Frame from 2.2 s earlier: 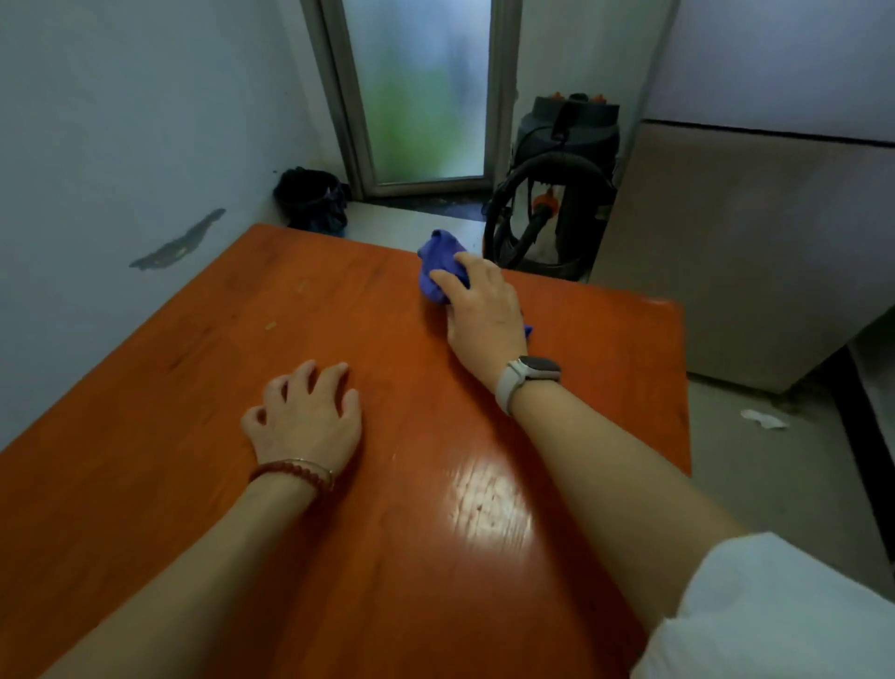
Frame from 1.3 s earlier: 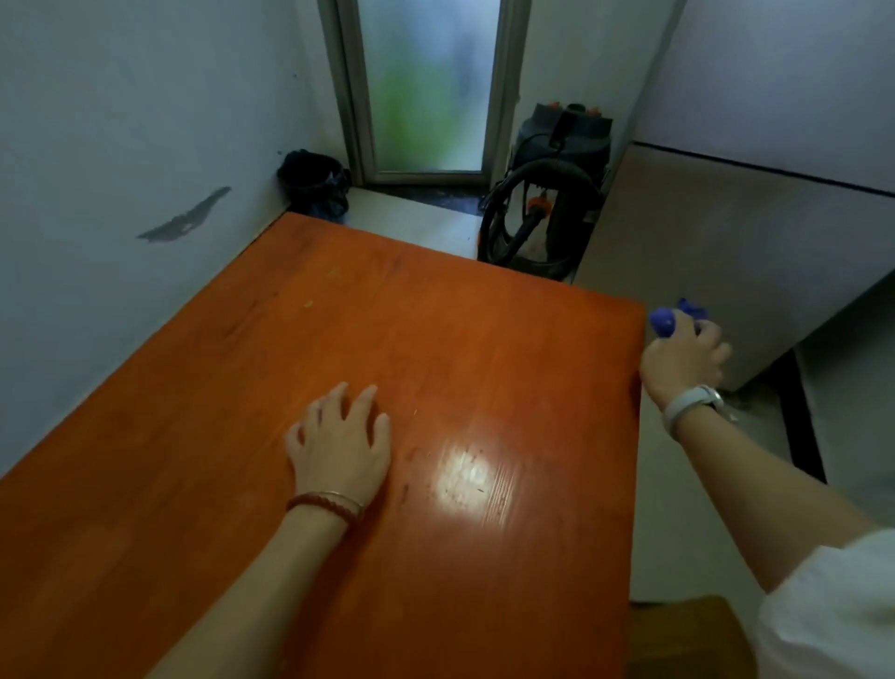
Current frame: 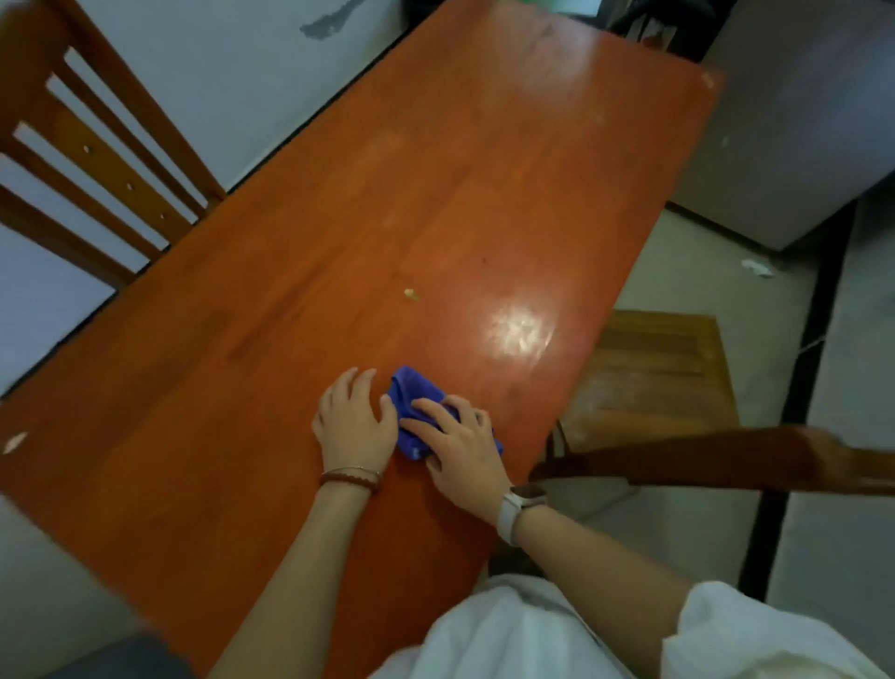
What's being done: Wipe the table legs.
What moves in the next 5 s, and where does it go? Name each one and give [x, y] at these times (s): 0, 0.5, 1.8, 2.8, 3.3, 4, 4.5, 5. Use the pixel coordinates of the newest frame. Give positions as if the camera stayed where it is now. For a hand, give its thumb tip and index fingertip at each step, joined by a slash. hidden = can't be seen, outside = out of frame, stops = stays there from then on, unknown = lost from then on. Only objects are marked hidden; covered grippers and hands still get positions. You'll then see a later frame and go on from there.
blue rag: [424, 410] outside [433, 659] [413, 612] [412, 595] stops
left hand: [383, 395]/[372, 368] [408, 674]/[402, 630] [368, 664]/[348, 617] [380, 623]/[359, 596] [389, 609]/[365, 580] [396, 602]/[377, 568] [400, 597]/[377, 574] [401, 590]/[376, 570]
right hand: [430, 454]/[406, 420] outside/[526, 652] [428, 677]/[439, 643] [403, 614]/[399, 605] [398, 608]/[407, 594] [417, 599]/[413, 581] stops

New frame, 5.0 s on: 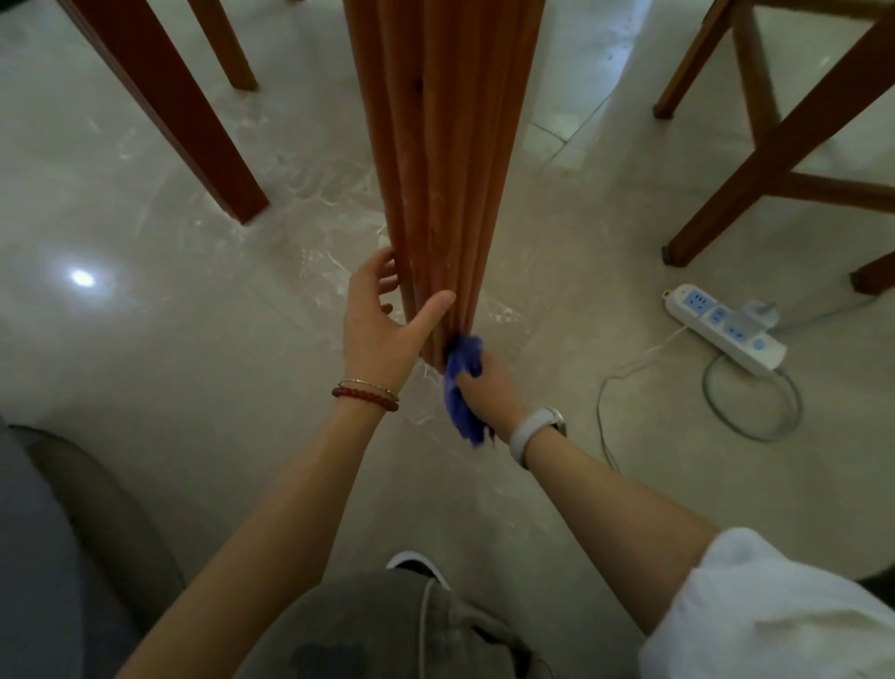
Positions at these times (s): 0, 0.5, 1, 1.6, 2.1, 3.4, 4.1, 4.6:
blue rag: [463, 382] [581, 154] hidden hidden [164, 39] [338, 20] [397, 283] [420, 362]
left hand: [448, 289]/[392, 244] [427, 168]/[365, 97] outside outside outside [349, 71]/outside [390, 275]/[384, 246] [401, 340]/[400, 329]
right hand: [457, 368]/[458, 363] [557, 231]/[609, 77] unknown

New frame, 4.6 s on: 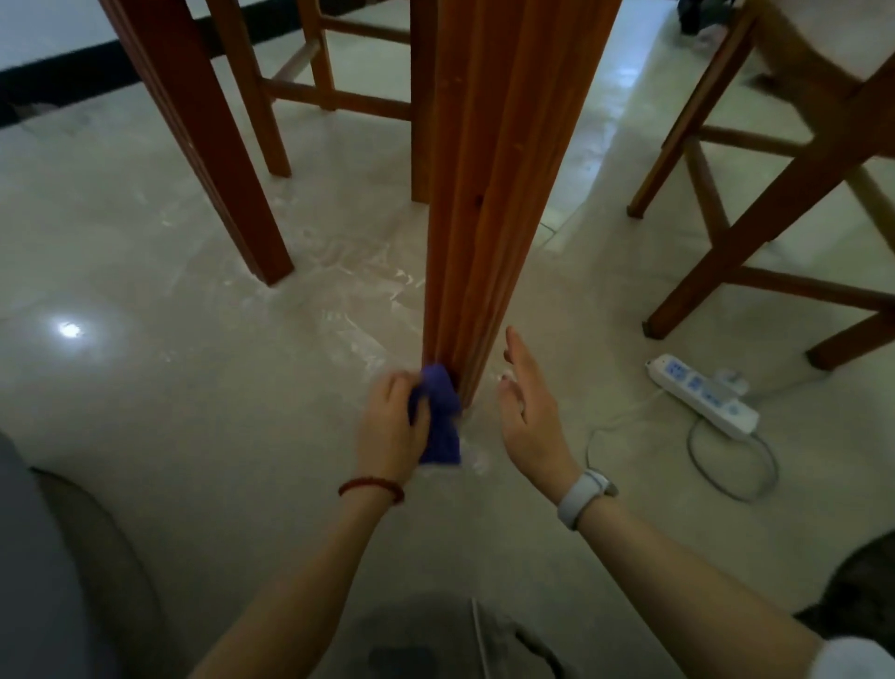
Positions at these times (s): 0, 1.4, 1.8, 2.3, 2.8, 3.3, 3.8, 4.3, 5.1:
blue rag: [438, 413] [402, 298] [421, 153] [428, 227] outside [422, 241] [416, 442] [501, 443] [691, 263]
left hand: [423, 392]/[421, 382] [405, 236]/[428, 222] [448, 185]/[442, 146] [438, 236]/[430, 208] outside [441, 166]/[460, 163] [418, 401]/[425, 400] [504, 396]/[507, 383] [687, 276]/[670, 263]
right hand: [498, 375]/[508, 324] [541, 229]/[569, 139] [546, 239]/[572, 153] [551, 224]/[582, 132] [587, 112]/outside [549, 236]/[586, 141] [510, 373]/[517, 325] [530, 371]/[501, 386] [712, 212]/[646, 246]

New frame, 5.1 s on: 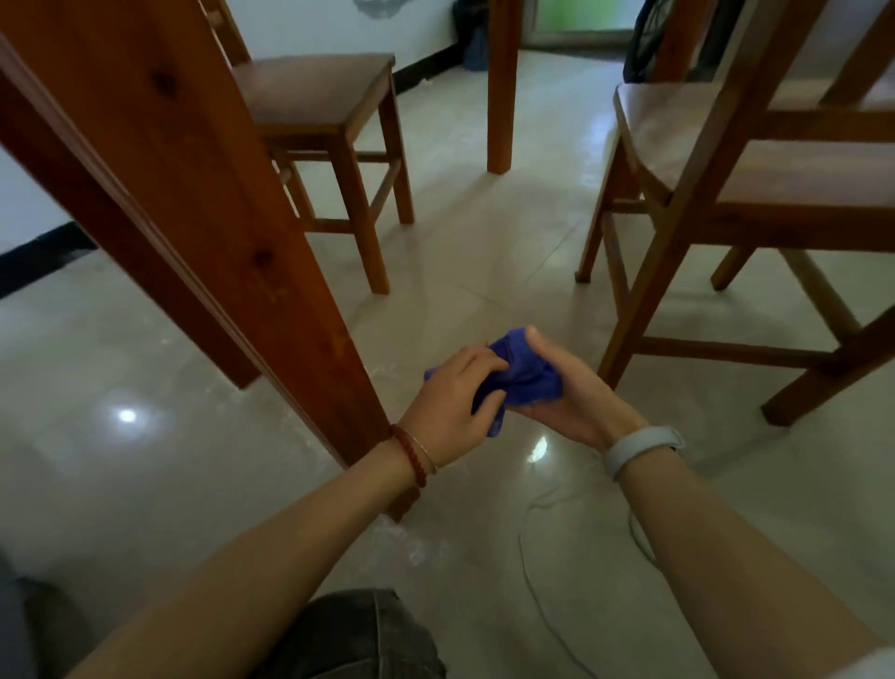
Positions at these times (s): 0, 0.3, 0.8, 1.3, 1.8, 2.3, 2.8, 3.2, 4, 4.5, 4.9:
blue rag: [515, 375] [462, 340] [344, 143] [423, 421] [473, 512] [314, 633] outside outside outside outside outside
left hand: [502, 391]/[501, 374] [459, 421]/[455, 391] [294, 388]/[210, 343] [340, 415]/[262, 372] [364, 480]/[301, 424] [189, 612]/[169, 575] outside outside outside outside outside
right hand: [521, 332]/[484, 359] [463, 328]/[471, 318] [313, 128]/[363, 103] [432, 418]/[414, 403] [477, 506]/[467, 496] [333, 651]/[315, 600] outside outside outside outside outside

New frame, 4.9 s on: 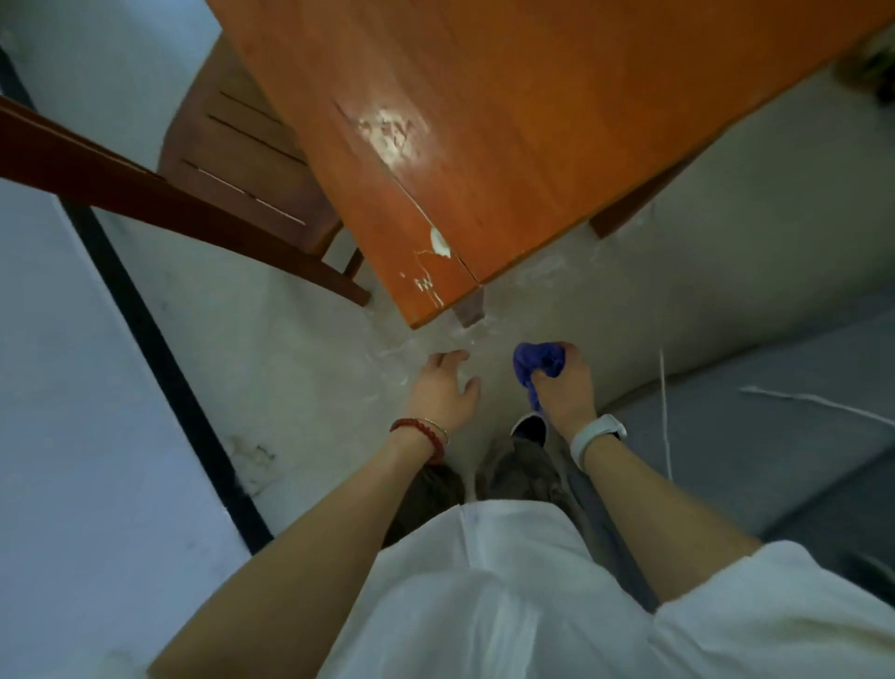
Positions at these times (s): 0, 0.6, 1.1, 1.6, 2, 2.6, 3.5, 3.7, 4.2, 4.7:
blue rag: [537, 364] [522, 298] [470, 305] [482, 320] [478, 337] [473, 342] [467, 323] [480, 330] [464, 330] [464, 343]
left hand: [478, 371]/[464, 346] [462, 297]/[419, 251] [449, 305]/[429, 248] [438, 283]/[428, 244] [454, 302]/[426, 249] [459, 318]/[441, 282] [435, 300]/[442, 287] [445, 313]/[442, 280] [448, 321]/[439, 284] [457, 316]/[442, 282]
right hand: [537, 376]/[540, 359] [518, 308]/[533, 295] [452, 315]/[474, 300] [473, 328]/[486, 314] [469, 345]/[474, 337] [478, 342]/[479, 338] [457, 340]/[461, 332] [476, 336]/[478, 329] [461, 347]/[461, 333] [462, 346]/[463, 342]

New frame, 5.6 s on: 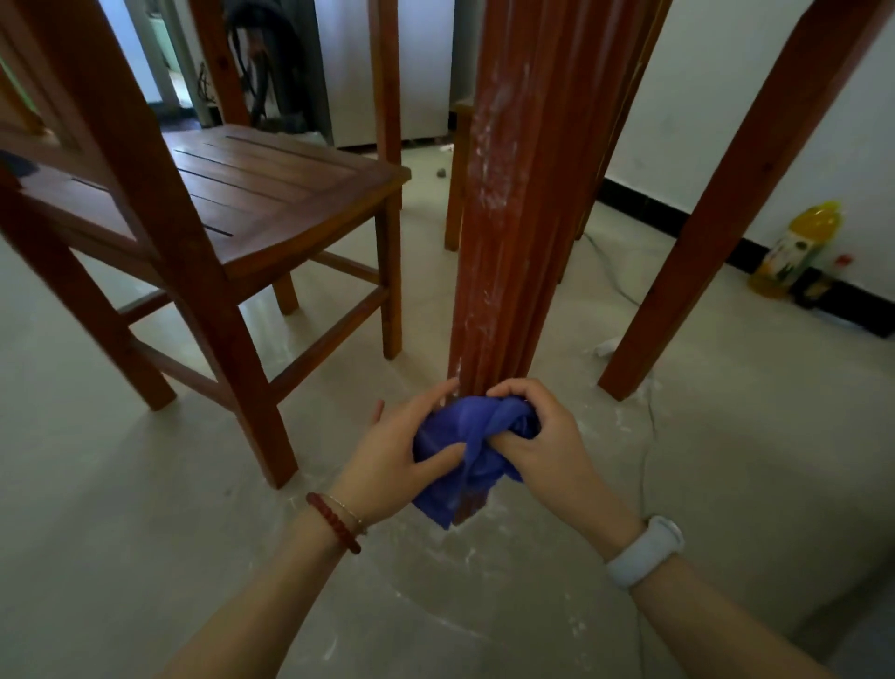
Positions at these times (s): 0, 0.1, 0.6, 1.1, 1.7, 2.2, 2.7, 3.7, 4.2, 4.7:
blue rag: [470, 448] [464, 440] [494, 85] [461, 247] [454, 367] [453, 381] [456, 448] [525, 425] [522, 471] [430, 405]
left hand: [478, 445]/[469, 382] [468, 429]/[466, 377] [484, 63]/outside [448, 239]/[437, 190] [455, 367]/[442, 347] [451, 371]/[443, 355] [449, 441]/[441, 435] [433, 461]/[426, 440] [463, 464]/[462, 452] [438, 388]/[431, 346]
right hand: [476, 425]/[488, 399] [474, 407]/[482, 377] [539, 284]/[550, 222] [532, 339]/[539, 279] [523, 424]/[536, 369] [494, 437]/[516, 378] [501, 444]/[513, 394] [523, 422]/[551, 408] [527, 466]/[543, 445] [444, 409]/[452, 358]

